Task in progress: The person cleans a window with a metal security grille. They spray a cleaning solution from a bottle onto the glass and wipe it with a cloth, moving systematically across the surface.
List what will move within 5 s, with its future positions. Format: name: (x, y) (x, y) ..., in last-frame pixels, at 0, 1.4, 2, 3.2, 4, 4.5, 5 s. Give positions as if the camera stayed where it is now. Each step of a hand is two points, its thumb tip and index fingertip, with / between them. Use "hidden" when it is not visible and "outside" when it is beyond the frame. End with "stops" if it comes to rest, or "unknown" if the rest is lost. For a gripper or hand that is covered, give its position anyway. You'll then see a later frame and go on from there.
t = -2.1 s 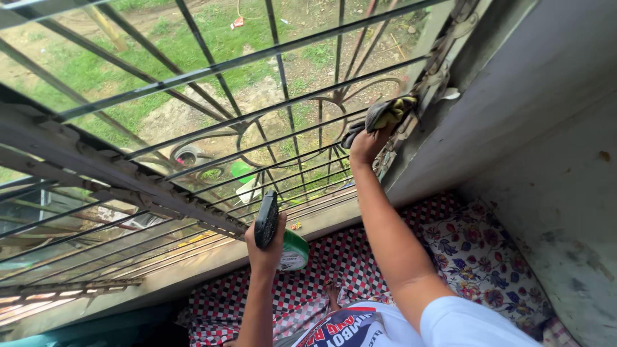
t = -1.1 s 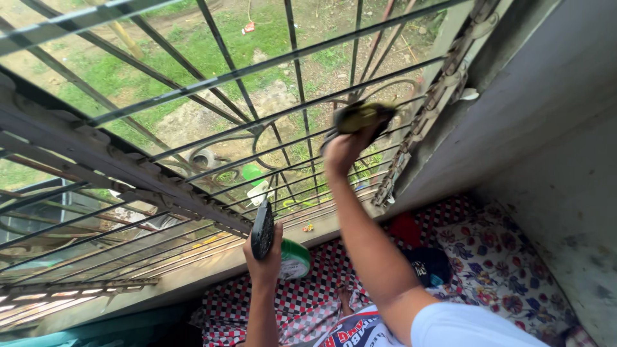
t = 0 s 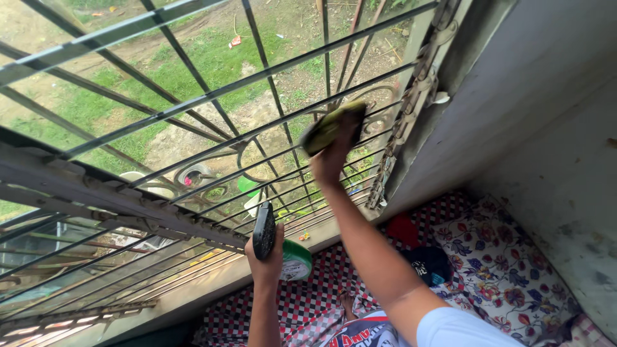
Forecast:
green spray bottle with black nozzle: (283, 251) (293, 241) (293, 241) (265, 254) (227, 275) (224, 282) (206, 293)
yellow and dark gray cloth: (334, 128) (316, 134) (308, 130) (262, 147) (163, 188) (291, 147) (163, 190)
left hand: (282, 226)/(278, 235) (294, 216)/(288, 221) (294, 215)/(290, 222) (264, 227)/(259, 233) (219, 249)/(221, 251) (217, 254)/(219, 263) (197, 267)/(201, 270)
right hand: (322, 134)/(340, 114) (322, 130)/(323, 117) (305, 130)/(317, 108) (260, 158)/(238, 154) (162, 204)/(131, 205) (283, 164)/(261, 161) (164, 218)/(146, 213)

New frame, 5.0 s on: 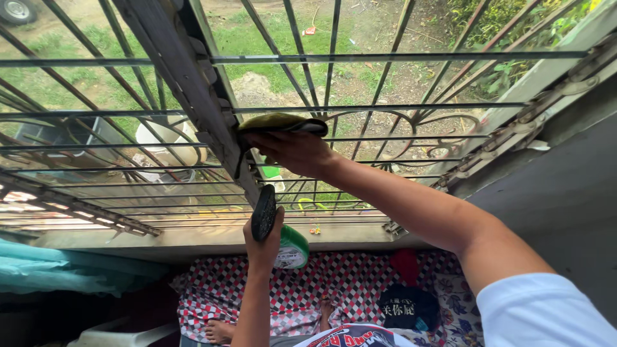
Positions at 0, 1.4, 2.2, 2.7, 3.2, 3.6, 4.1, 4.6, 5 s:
green spray bottle with black nozzle: (281, 237) (293, 233) (301, 230) (288, 230) (295, 232) (293, 231) (330, 224) (300, 236) (301, 233)
yellow and dark gray cloth: (278, 130) (389, 137) (421, 134) (282, 125) (396, 130) (283, 125) (480, 128) (292, 122) (359, 120)
left hand: (281, 211)/(281, 216) (295, 204)/(292, 213) (306, 200)/(301, 211) (290, 202)/(288, 206) (299, 204)/(296, 209) (293, 205)/(288, 208) (334, 197)/(328, 195) (297, 209)/(295, 211) (299, 206)/(299, 214)
right hand: (268, 156)/(257, 145) (372, 149)/(360, 139) (408, 143)/(405, 132) (276, 140)/(254, 122) (395, 143)/(388, 125) (280, 145)/(253, 125) (461, 131)/(478, 116) (286, 142)/(268, 117) (348, 136)/(339, 111)

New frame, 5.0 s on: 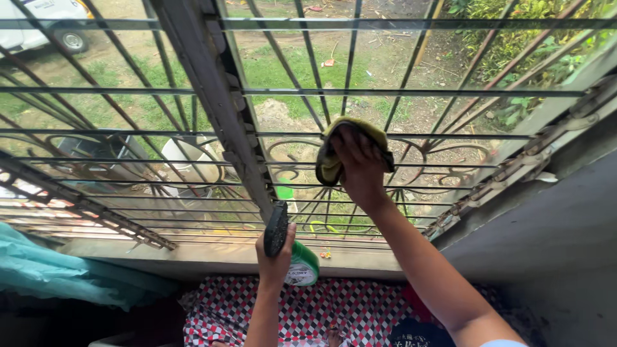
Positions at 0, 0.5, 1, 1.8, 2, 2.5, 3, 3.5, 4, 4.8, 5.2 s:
green spray bottle with black nozzle: (292, 253) (289, 256) (311, 247) (294, 250) (290, 250) (284, 252) (307, 248) (347, 246) (371, 246) (381, 241) (369, 234)
yellow and dark gray cloth: (353, 147) (292, 145) (447, 157) (352, 161) (417, 158) (292, 155) (465, 158) (379, 158) (525, 152) (516, 155) (401, 154)
left hand: (292, 226)/(292, 233) (288, 229)/(285, 230) (316, 221)/(313, 226) (295, 223)/(294, 228) (292, 224)/(292, 229) (284, 225)/(283, 230) (310, 223)/(307, 232) (354, 222)/(347, 227) (379, 223)/(369, 229) (390, 217)/(380, 220) (378, 210)/(367, 210)
right hand: (343, 162)/(333, 138) (285, 161)/(269, 136) (435, 159)/(448, 141) (351, 174)/(336, 155) (407, 165)/(418, 145) (281, 173)/(269, 156) (454, 159)/(472, 144) (378, 173)/(370, 158) (493, 156)/(520, 145) (494, 155)/(525, 140) (392, 165)/(404, 148)

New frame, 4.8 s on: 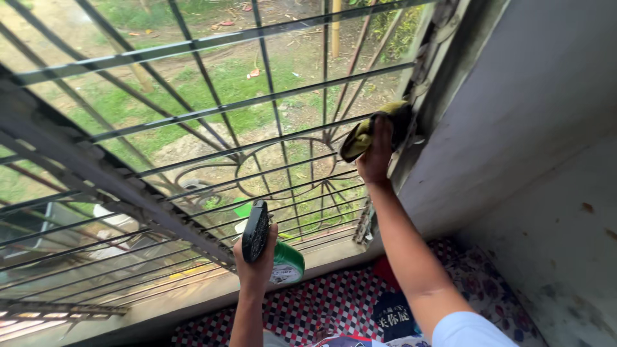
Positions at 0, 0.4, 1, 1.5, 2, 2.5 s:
green spray bottle with black nozzle: (275, 254) (261, 252) (252, 253) (230, 257) (215, 270) (201, 271)
yellow and dark gray cloth: (376, 130) (282, 160) (383, 136) (270, 167) (365, 138) (257, 172)
left hand: (274, 228)/(271, 233) (260, 225)/(256, 228) (258, 229)/(253, 234) (237, 233)/(230, 237) (220, 244)/(217, 251) (200, 244)/(202, 248)
right hand: (361, 135)/(377, 115) (279, 173)/(282, 153) (370, 140)/(388, 130) (272, 174)/(273, 161) (359, 142)/(382, 133) (251, 183)/(240, 173)

